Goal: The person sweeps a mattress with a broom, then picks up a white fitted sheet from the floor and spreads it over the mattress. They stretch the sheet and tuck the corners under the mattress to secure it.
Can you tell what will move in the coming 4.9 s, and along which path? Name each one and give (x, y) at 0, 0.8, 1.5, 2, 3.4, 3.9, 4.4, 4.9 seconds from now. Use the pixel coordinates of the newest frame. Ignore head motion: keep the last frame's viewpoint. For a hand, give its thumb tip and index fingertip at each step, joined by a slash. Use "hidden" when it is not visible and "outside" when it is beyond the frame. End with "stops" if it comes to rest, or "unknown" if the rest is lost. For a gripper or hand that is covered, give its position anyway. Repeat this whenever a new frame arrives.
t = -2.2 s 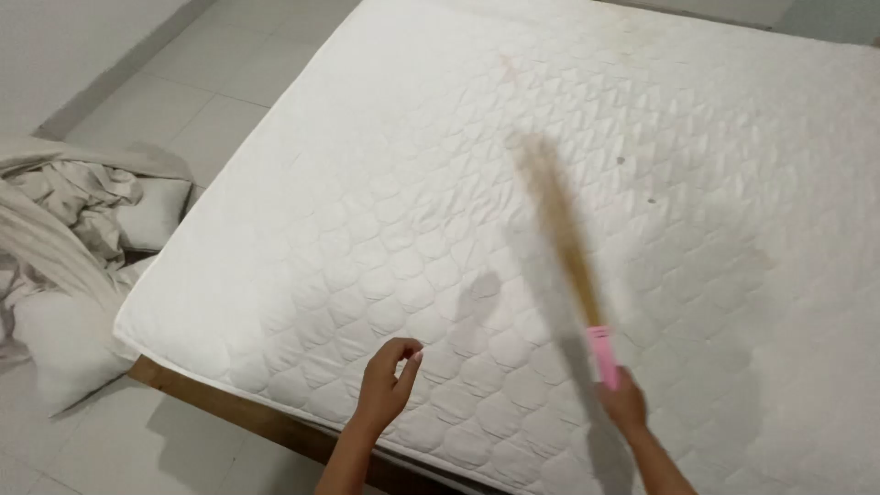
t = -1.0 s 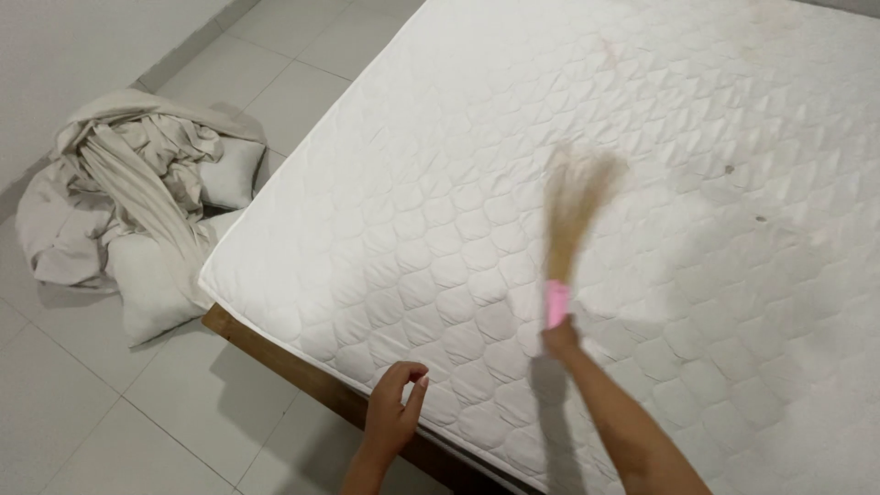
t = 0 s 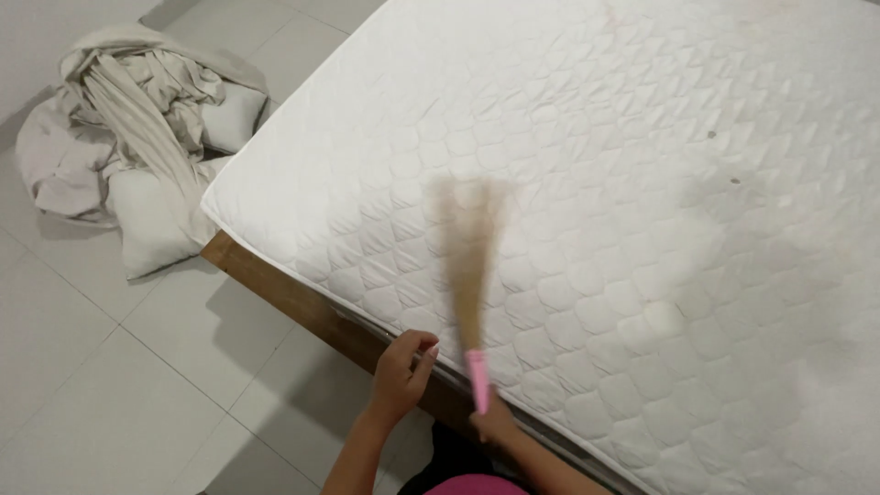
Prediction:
stick broom with pink handle: (469, 296) (535, 313) (595, 283) (328, 207) (395, 174) (485, 230) (259, 139) (393, 248)
left hand: (433, 347)/(433, 341) (385, 389)/(384, 379) (191, 343)/(198, 338) (166, 251)/(173, 250) (180, 111)/(186, 112) (135, 91)/(145, 92) (124, 75)/(137, 77) (121, 69)/(130, 69)
right hand: (477, 416)/(493, 383) (503, 421)/(514, 405) (507, 300)/(525, 307) (388, 301)/(395, 272) (340, 248)/(361, 245) (396, 271)/(412, 283) (259, 226)/(273, 213) (313, 287)/(328, 295)

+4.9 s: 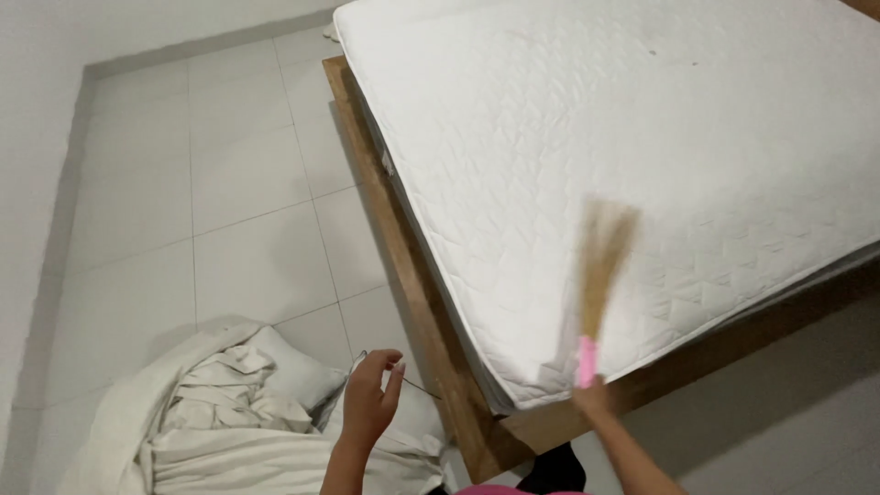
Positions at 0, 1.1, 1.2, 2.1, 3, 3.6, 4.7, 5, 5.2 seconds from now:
stick broom with pink handle: (595, 293) (513, 216) (612, 223) (700, 305) (566, 173) (350, 92) (557, 90) (510, 75) (400, 39)
left hand: (401, 364)/(397, 358) (318, 288)/(320, 279) (339, 267)/(341, 259) (399, 153)/(405, 153) (268, 45)/(275, 48) (279, 18)/(286, 23) (303, 5)/(308, 12) stops
right hand: (577, 387)/(589, 380) (515, 328)/(528, 312) (564, 324)/(581, 322) (601, 327)/(612, 340) (480, 205)/(501, 219) (371, 154)/(376, 147) (485, 133)/(496, 146) (462, 108)/(481, 120) (384, 84)/(400, 81)

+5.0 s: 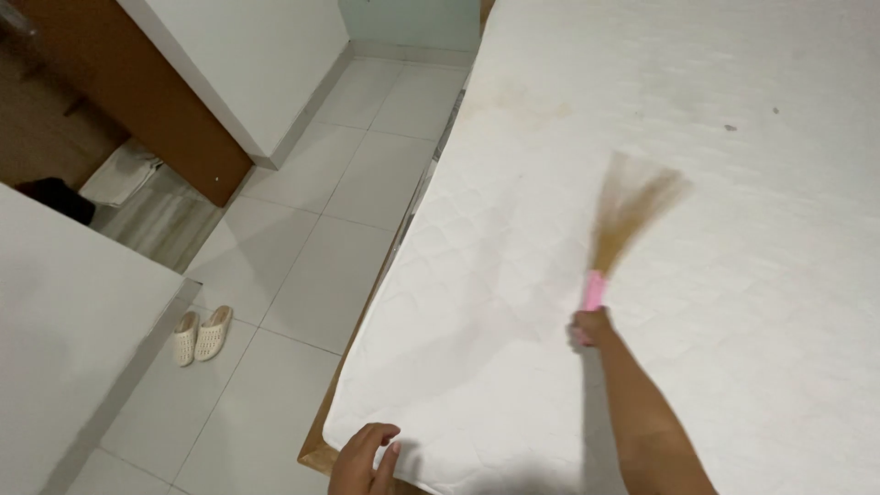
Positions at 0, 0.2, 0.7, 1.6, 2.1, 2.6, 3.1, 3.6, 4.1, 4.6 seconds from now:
stick broom with pink handle: (609, 245) (428, 282) (593, 336) outside (698, 398) outside outside outside outside outside
left hand: (396, 439)/(395, 434) (369, 433)/(370, 426) (444, 405)/(446, 399) outside/(811, 489) outside outside outside outside outside outside
right hand: (580, 317)/(613, 314) (475, 364)/(478, 337) (645, 458)/(666, 454) outside outside outside outside outside outside outside

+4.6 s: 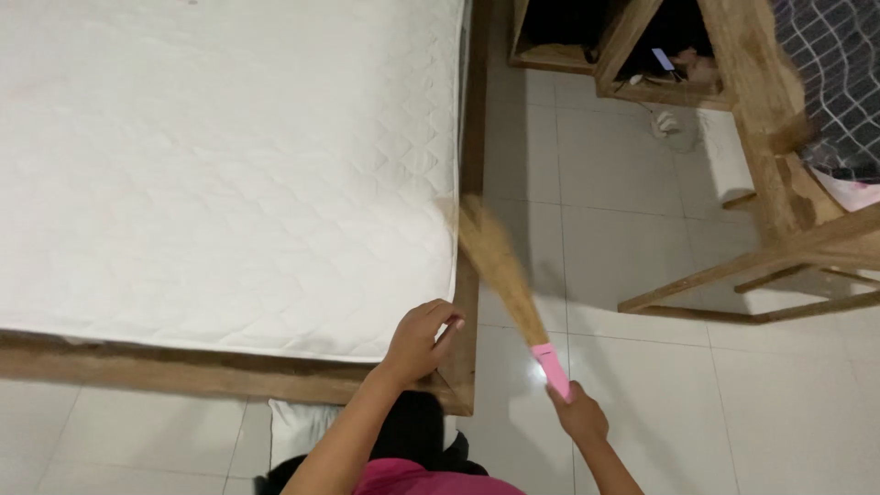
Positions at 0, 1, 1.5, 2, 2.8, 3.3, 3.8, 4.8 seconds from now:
stick broom with pink handle: (516, 296) (491, 227) (413, 282) (482, 82) (518, 33) outside outside outside
left hand: (459, 323)/(459, 318) (512, 268)/(513, 264) (500, 180)/(496, 173) (494, 136)/(489, 134) (470, 76)/(469, 74) outside outside outside
right hand: (549, 386)/(564, 393) (556, 326)/(569, 315) (511, 280)/(507, 265) (523, 150)/(526, 151) (549, 98)/(543, 119) (594, 78)/(589, 82) outside outside

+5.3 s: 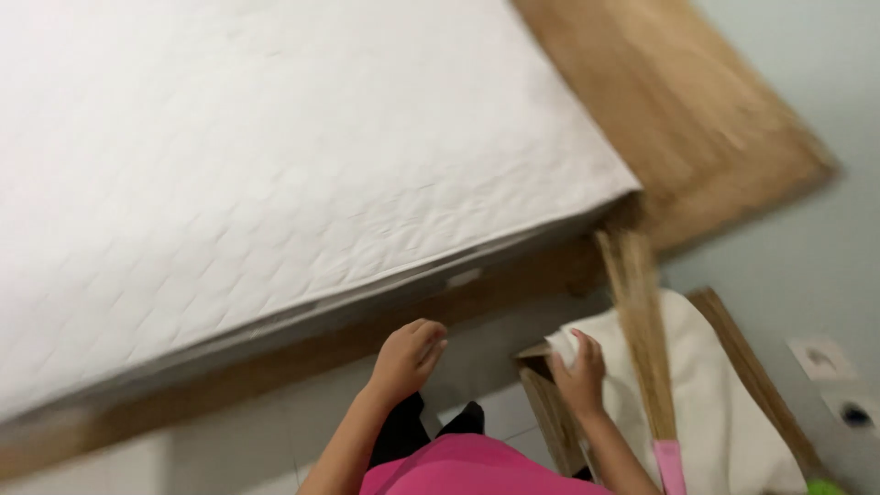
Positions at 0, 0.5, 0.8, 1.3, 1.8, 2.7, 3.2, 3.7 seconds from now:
left hand: (444, 343)/(441, 335) (194, 413)/(191, 407) outside outside outside outside outside outside
right hand: (558, 351)/(576, 328) (312, 350)/(309, 335) (139, 381)/(133, 369) outside outside outside outside outside

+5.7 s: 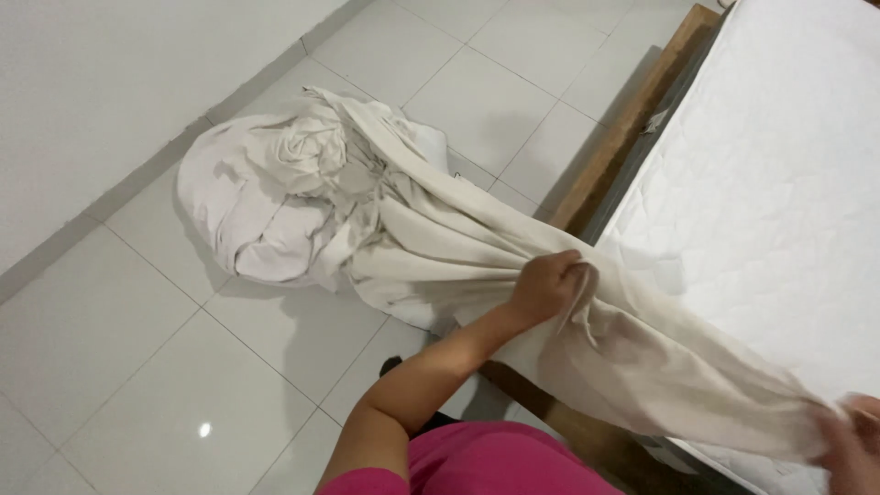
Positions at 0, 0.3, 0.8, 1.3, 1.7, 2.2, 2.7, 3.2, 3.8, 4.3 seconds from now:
white fitted sheet: (509, 275) (474, 267) (534, 299) (567, 324) (526, 293) (584, 336) (590, 368) (559, 338) (634, 401) (796, 472)
left hand: (581, 266)/(581, 264) (651, 322)/(654, 316) (517, 278)/(518, 220) (569, 258)/(573, 249) (721, 323)/(721, 304) (562, 322)/(553, 283) (526, 336)/(533, 325) (813, 394)/(825, 397) outside/(824, 474) (766, 454)/(779, 437)
right hand: (781, 392)/(800, 388) (611, 341)/(614, 314) (766, 376)/(749, 390) (812, 383)/(804, 394) (659, 341)/(683, 299) (797, 376)/(794, 357) unknown

